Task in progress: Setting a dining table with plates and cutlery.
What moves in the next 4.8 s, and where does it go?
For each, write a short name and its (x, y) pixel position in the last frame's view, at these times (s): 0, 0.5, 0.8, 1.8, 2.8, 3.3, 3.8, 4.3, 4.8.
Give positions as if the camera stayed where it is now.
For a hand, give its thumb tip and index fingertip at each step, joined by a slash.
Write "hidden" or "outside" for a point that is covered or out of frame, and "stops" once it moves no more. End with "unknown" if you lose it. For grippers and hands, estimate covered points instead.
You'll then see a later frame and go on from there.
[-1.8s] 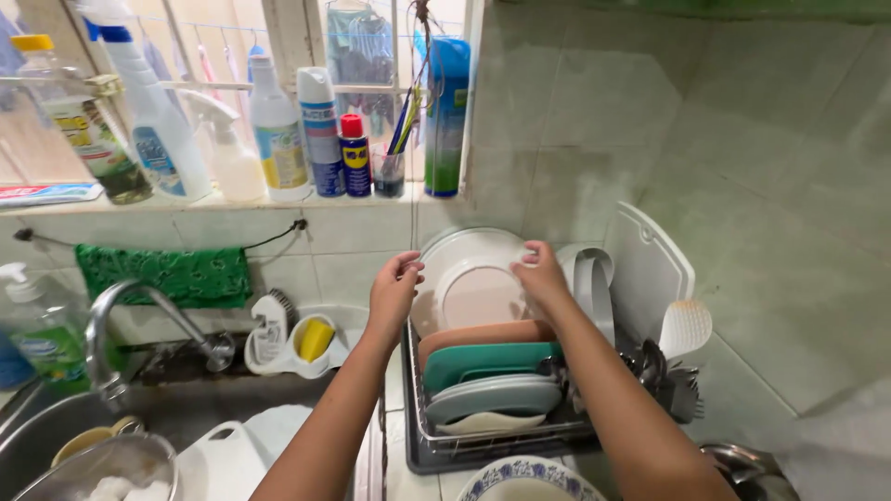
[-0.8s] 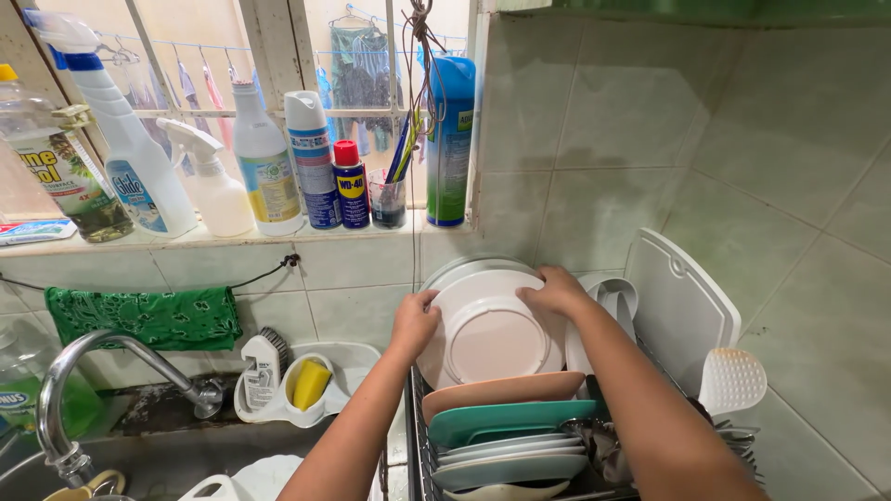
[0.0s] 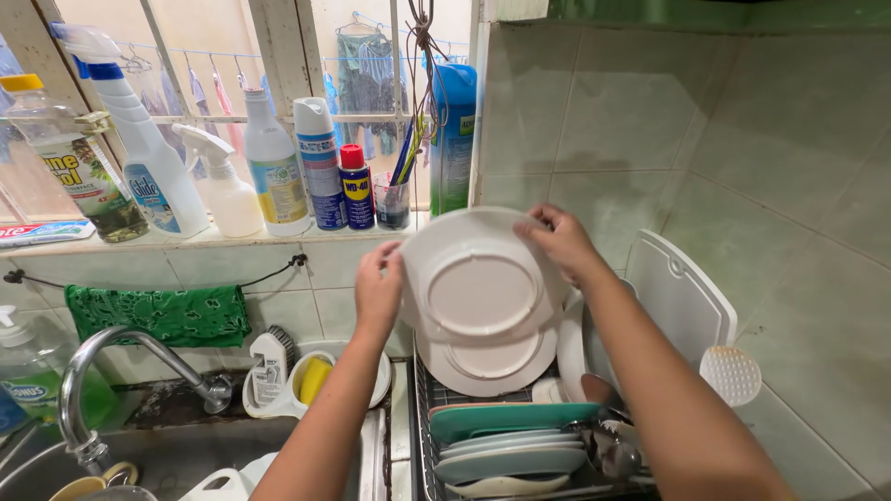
white plate with dark rim: (482, 278) (447, 367) (438, 449) hidden hidden hidden hidden hidden hidden
left hand: (401, 260)/(402, 249) (336, 343)/(376, 334) (300, 406)/(354, 389) unknown
right hand: (516, 231)/(523, 228) (595, 313)/(571, 311) (547, 368)/(522, 345) outside unknown

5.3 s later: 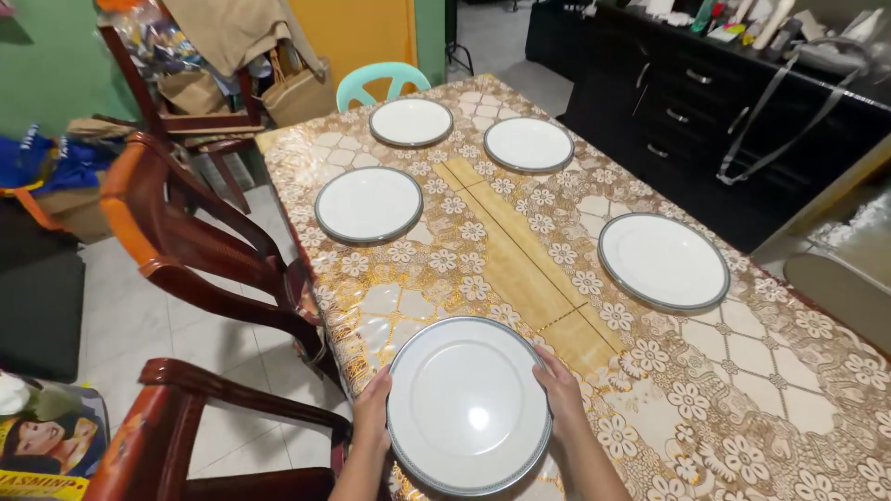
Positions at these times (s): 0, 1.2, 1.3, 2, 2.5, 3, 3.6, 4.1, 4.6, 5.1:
white plate with dark rim: (469, 405) (437, 445) (437, 445) hidden hidden hidden hidden hidden hidden hidden
left hand: (388, 376)/(391, 365) (492, 414)/(501, 386) (548, 485)/(562, 451) unknown
right hand: (533, 367)/(533, 347) outside outside unknown

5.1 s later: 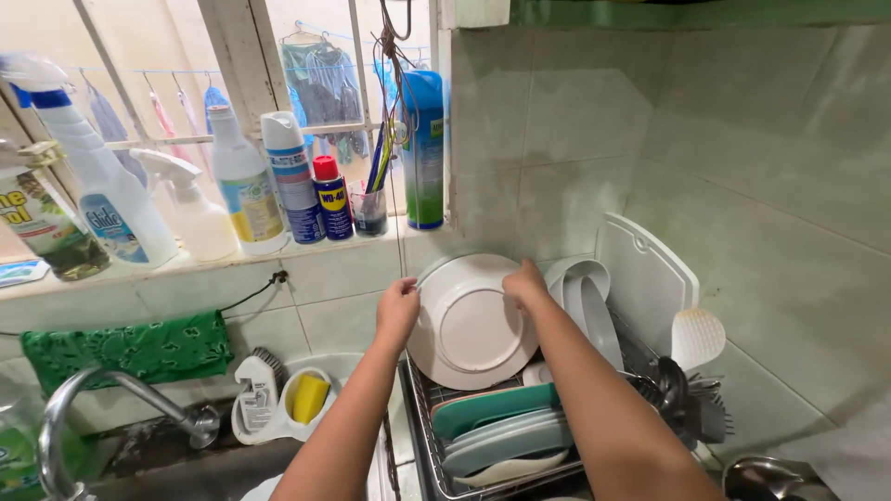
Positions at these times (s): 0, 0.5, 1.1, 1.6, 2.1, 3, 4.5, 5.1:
white plate with dark rim: (475, 321) (473, 324) (476, 317) (468, 275) (473, 317) outside hidden hidden
left hand: (413, 289)/(413, 280) (417, 304)/(414, 294) (420, 284)/(422, 288) (403, 242)/(405, 243) (363, 304)/(414, 300) outside unknown
right hand: (513, 285)/(524, 260) (504, 277)/(514, 257) (505, 256)/(510, 257) (510, 215)/(516, 216) (562, 331)/(568, 320) outside unknown

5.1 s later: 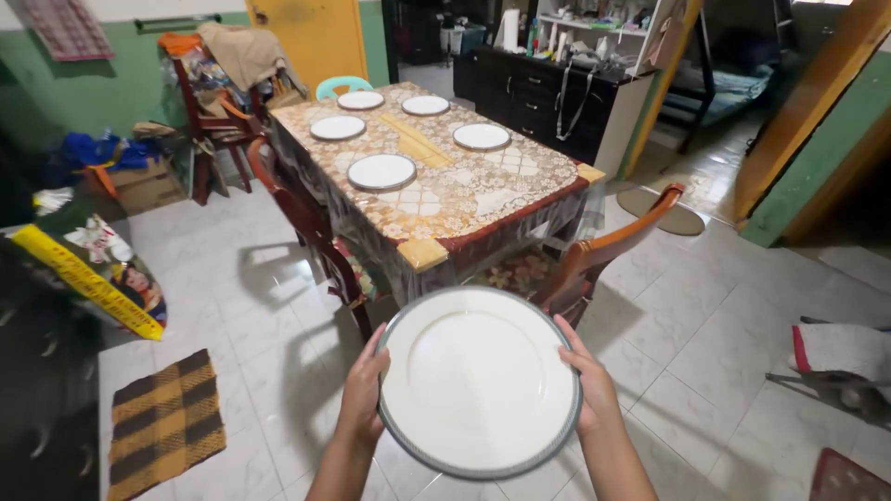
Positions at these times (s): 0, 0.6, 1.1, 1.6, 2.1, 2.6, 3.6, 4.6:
white plate with dark rim: (479, 381) (447, 209) (479, 197) (489, 205) (488, 205) (487, 181) hidden hidden
left hand: (388, 351)/(390, 326) (395, 190)/(397, 185) (449, 174)/(446, 177) (465, 187)/(460, 188) (464, 188)/(459, 190) (472, 175)/(476, 173) outside unknown
right hand: (559, 350)/(552, 317) (494, 192)/(497, 186) (518, 193)/(525, 195) (521, 202)/(533, 204) (519, 201)/(533, 202) (519, 181)/(528, 178) outside unknown

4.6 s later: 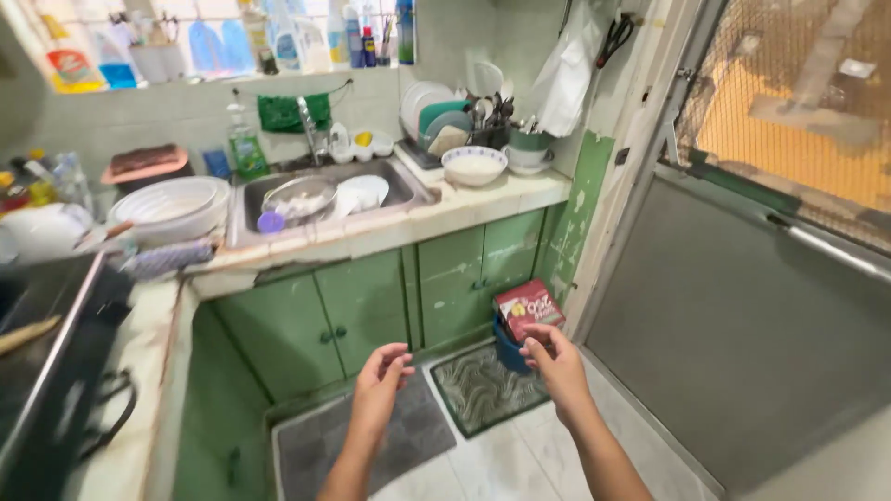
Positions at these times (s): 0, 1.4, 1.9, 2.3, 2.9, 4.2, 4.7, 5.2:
long metal spoon: hidden (480, 118) (483, 99) (485, 98) hidden hidden hidden hidden
left hand: (399, 359)/(405, 347) (451, 143)/(453, 141) (456, 140)/(460, 138) (460, 129)/(464, 126) (468, 131)/(468, 124) (473, 134)/(476, 130) stops
right hand: (530, 340)/(524, 331) (474, 125)/(486, 114) (476, 101)/(487, 95) (493, 82)/(489, 83) (493, 102)/(485, 92) (499, 91)/(497, 87) (499, 89)/(499, 86) (485, 95)/(485, 91)

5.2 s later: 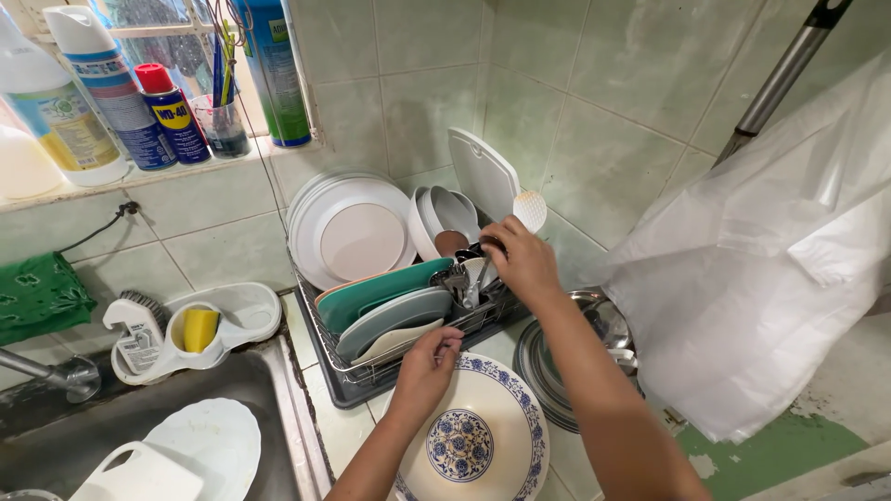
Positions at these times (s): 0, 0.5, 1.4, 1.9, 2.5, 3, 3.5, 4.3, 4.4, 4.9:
metal spoon: hidden (468, 261) (477, 277) (441, 342) (416, 340) (412, 339) (401, 341) (492, 398) (515, 410) outside
metal fork: hidden hidden hidden hidden (458, 277) (465, 273) (474, 275) (501, 425) (521, 437) outside
left hand: (454, 348)/(460, 335) (449, 346)/(454, 333) (437, 330)/(434, 309) (438, 374)/(453, 382) (415, 368)/(433, 373) (413, 370)/(429, 371) (405, 372)/(421, 374) (489, 426)/(509, 440) (523, 458)/(533, 454) outside
right hand: (484, 245)/(485, 236) (462, 254)/(467, 241) (509, 222)/(501, 209) (486, 244)/(488, 242) (460, 277)/(467, 263) (469, 254)/(467, 248) (477, 238)/(479, 232) (516, 360)/(514, 357) (539, 379)/(538, 374) outside

